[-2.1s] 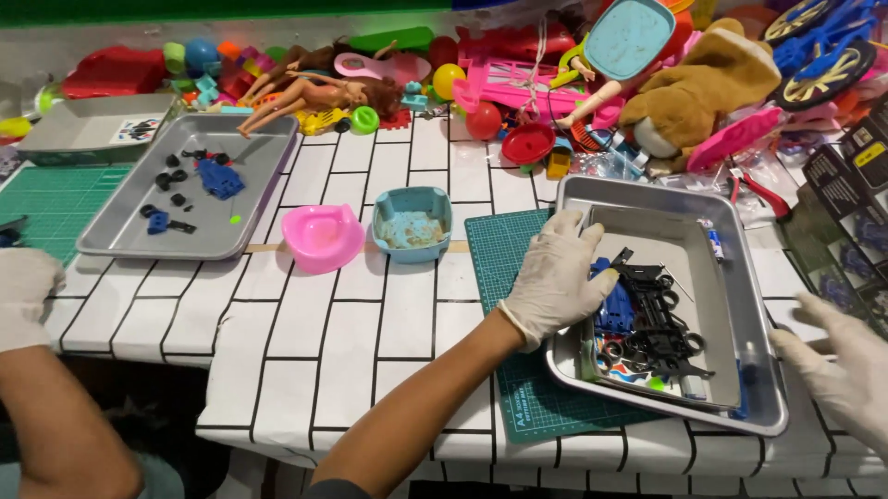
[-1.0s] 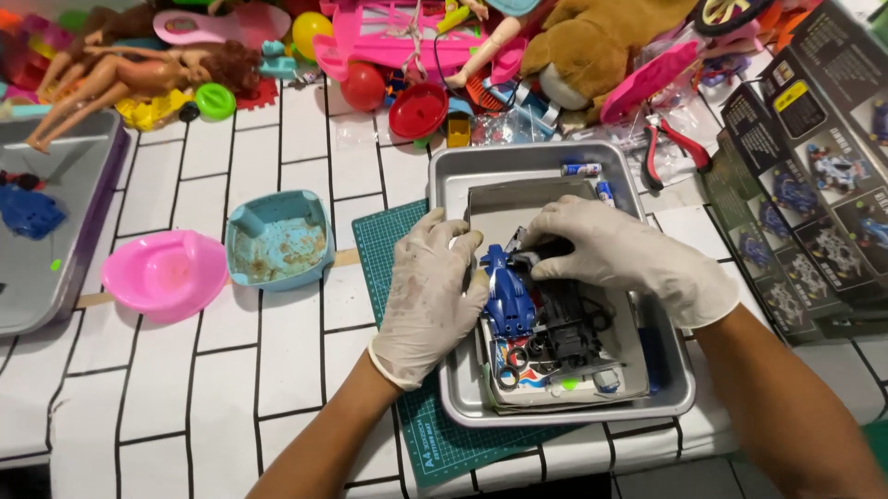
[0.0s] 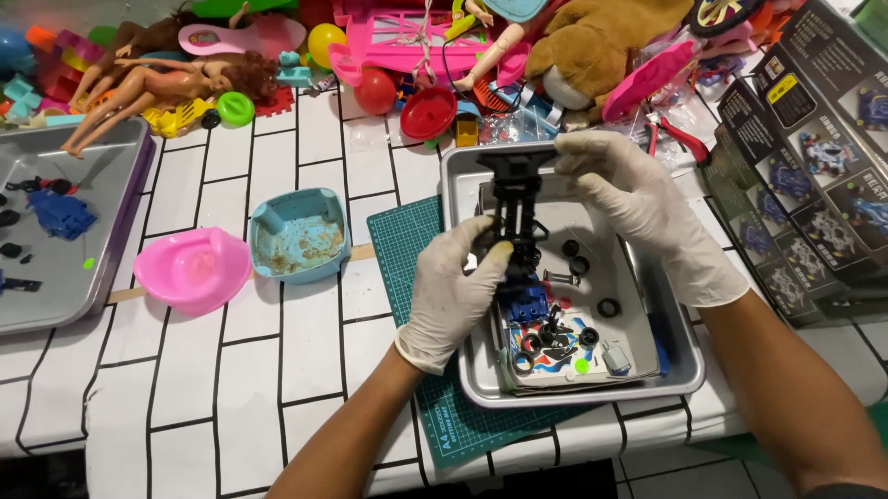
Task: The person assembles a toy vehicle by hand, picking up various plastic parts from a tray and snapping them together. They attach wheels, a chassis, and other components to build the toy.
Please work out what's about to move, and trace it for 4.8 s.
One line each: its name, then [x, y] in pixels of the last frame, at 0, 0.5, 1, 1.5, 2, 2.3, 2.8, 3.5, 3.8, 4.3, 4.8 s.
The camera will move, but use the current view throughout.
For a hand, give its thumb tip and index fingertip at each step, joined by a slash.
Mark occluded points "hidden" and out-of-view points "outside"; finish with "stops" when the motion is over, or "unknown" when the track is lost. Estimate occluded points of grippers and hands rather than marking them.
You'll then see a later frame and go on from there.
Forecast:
black toy car chassis: [515, 215] [479, 209] [468, 213] [489, 200] [477, 200] [479, 199] [475, 198] [474, 201] [473, 204] [491, 207] [501, 216]
left hand: [518, 246]/[504, 218] [485, 230]/[474, 216] [478, 224]/[453, 191] [494, 189]/[477, 170] [476, 200]/[466, 189] [477, 201]/[469, 187] [480, 199]/[466, 185] [481, 203]/[467, 186] [480, 202]/[469, 187] [493, 204]/[475, 167] [509, 213]/[481, 179]
right hand: [566, 184]/[558, 144] [540, 256]/[535, 238] [551, 244]/[540, 226] [565, 230]/[570, 219] [559, 248]/[558, 239] [556, 252]/[558, 249] [557, 314]/[552, 300] [577, 273]/[558, 262] [555, 303]/[558, 297] [548, 182]/[543, 176] [528, 204]/[521, 195]

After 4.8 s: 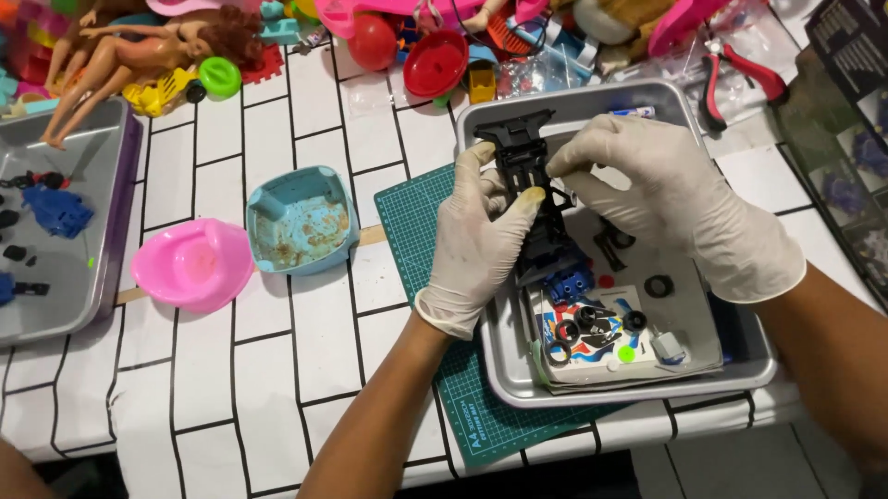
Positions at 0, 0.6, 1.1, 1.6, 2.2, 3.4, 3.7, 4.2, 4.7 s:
black toy car chassis: [530, 198] [471, 179] [478, 179] [463, 164] [462, 170] [474, 156] [479, 149] [541, 184] [549, 222]
small metal contact strip: hidden [524, 166] hidden hidden hidden [585, 123] [570, 151] hidden hidden
left hand: [539, 191]/[503, 149] [449, 157]/[436, 146] [449, 152]/[440, 138] [411, 140]/[423, 141] [406, 143]/[416, 130] [422, 156]/[413, 125] [432, 160]/[427, 139] [523, 196]/[528, 168] [539, 224]/[549, 185]
right hand: [561, 175]/[552, 166] [563, 187]/[546, 170] [569, 193]/[563, 181] [570, 191]/[562, 180] [572, 188]/[565, 184] [595, 133]/[587, 105] [586, 153]/[579, 151] [595, 145]/[588, 144] [581, 166]/[575, 161]

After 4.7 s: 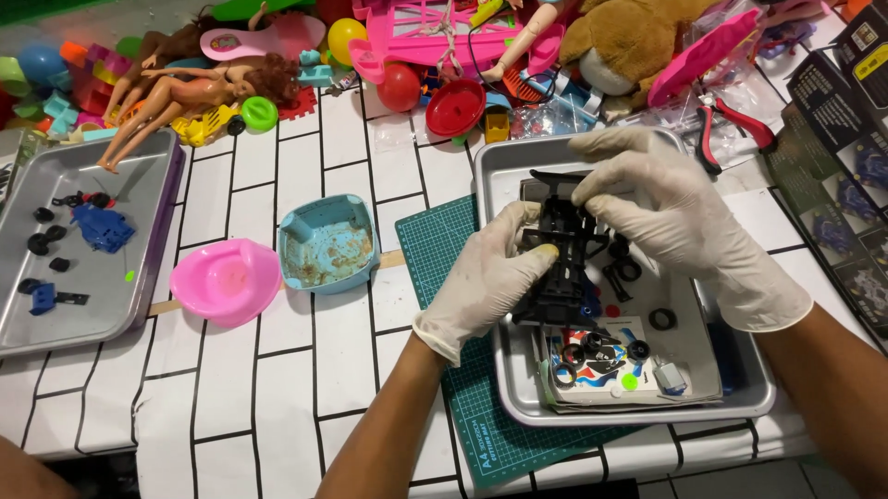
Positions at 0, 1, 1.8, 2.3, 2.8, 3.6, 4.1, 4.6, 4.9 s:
black toy car chassis: [561, 249] [557, 246] [553, 243] [555, 246] [555, 248] [550, 244] [499, 210] stops
left hand: [551, 251]/[560, 217] [550, 246]/[558, 214] [550, 242]/[550, 222] [554, 240]/[553, 220] [552, 236]/[547, 224] [545, 239]/[541, 213] [501, 208]/[487, 182] [503, 212]/[489, 179] [506, 214]/[492, 178]
right hand: [589, 201]/[584, 197] [564, 222]/[558, 217] [579, 212]/[561, 210] [571, 218]/[558, 211] [574, 221]/[556, 209] [597, 197]/[575, 185] [606, 253]/[604, 235] [613, 230]/[599, 214] [635, 224]/[628, 210]

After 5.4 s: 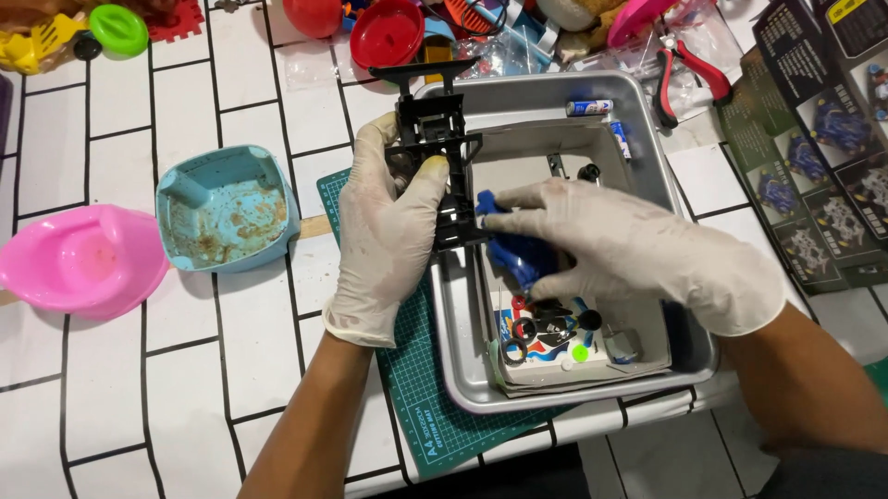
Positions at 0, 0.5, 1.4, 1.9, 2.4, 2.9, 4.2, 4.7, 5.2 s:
black toy car chassis: [438, 155] [431, 151] [429, 145] [432, 153] [456, 168] [465, 174] [499, 195] stops
blue toy car body shell: [519, 247] [542, 190] [535, 187] stops
small metal contact clip: hidden hidden hidden hidden [508, 149] [503, 129] hidden hidden hidden
left hand: [439, 160]/[419, 120] [433, 155]/[416, 116] [431, 153]/[412, 110] [431, 157]/[413, 119] [455, 173]/[437, 128] [465, 178]/[451, 129] [506, 204]/[480, 149] [510, 205]/[484, 154] [504, 207]/[476, 147]
right hand: [535, 290]/[486, 216] [582, 162]/[561, 140] [564, 338]/[540, 326] [559, 307]/[557, 302] [517, 167]/[522, 146] [516, 151]/[516, 131] [521, 155]/[504, 154] [521, 154]/[498, 150] [517, 154]/[502, 147]

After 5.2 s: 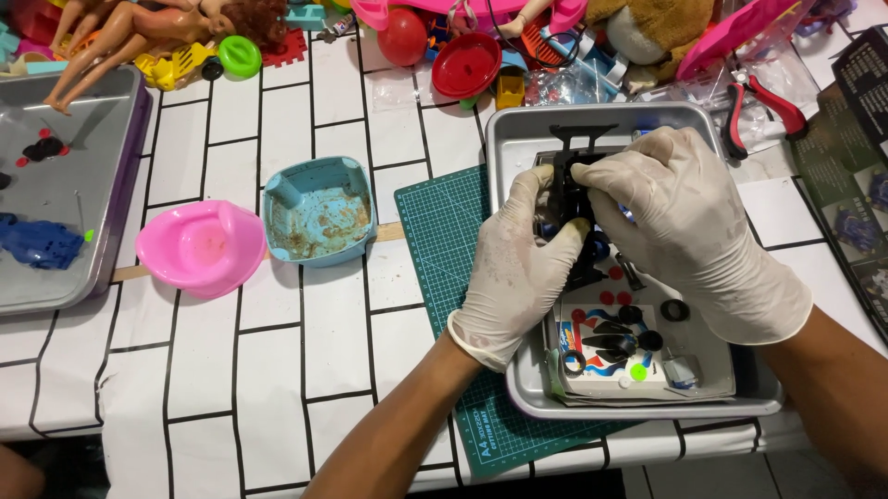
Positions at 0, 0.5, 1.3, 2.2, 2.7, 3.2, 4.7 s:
right hand: [595, 175]/[585, 167] [593, 176]/[578, 166] [593, 178]/[571, 160] [591, 183]/[579, 150] [592, 177]/[579, 148] [591, 178]/[573, 149] [603, 187]/[584, 143]

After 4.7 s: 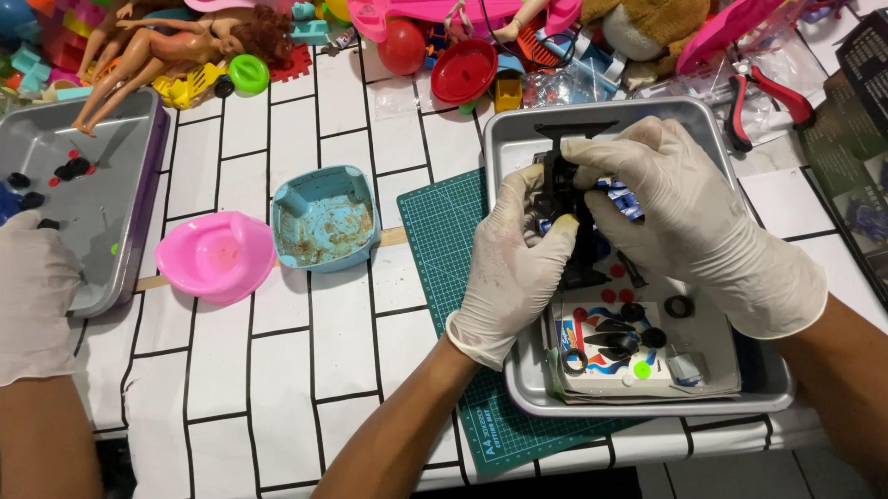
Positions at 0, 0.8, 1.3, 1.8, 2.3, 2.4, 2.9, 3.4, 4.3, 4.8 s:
right hand: [596, 187]/[571, 144] [592, 184]/[569, 157] [593, 184]/[569, 149] [594, 182]/[576, 138] [594, 182]/[574, 148] [598, 179]/[580, 141] [601, 189]/[617, 82] [595, 202]/[594, 108] [581, 187]/[586, 167] [586, 185]/[590, 161]

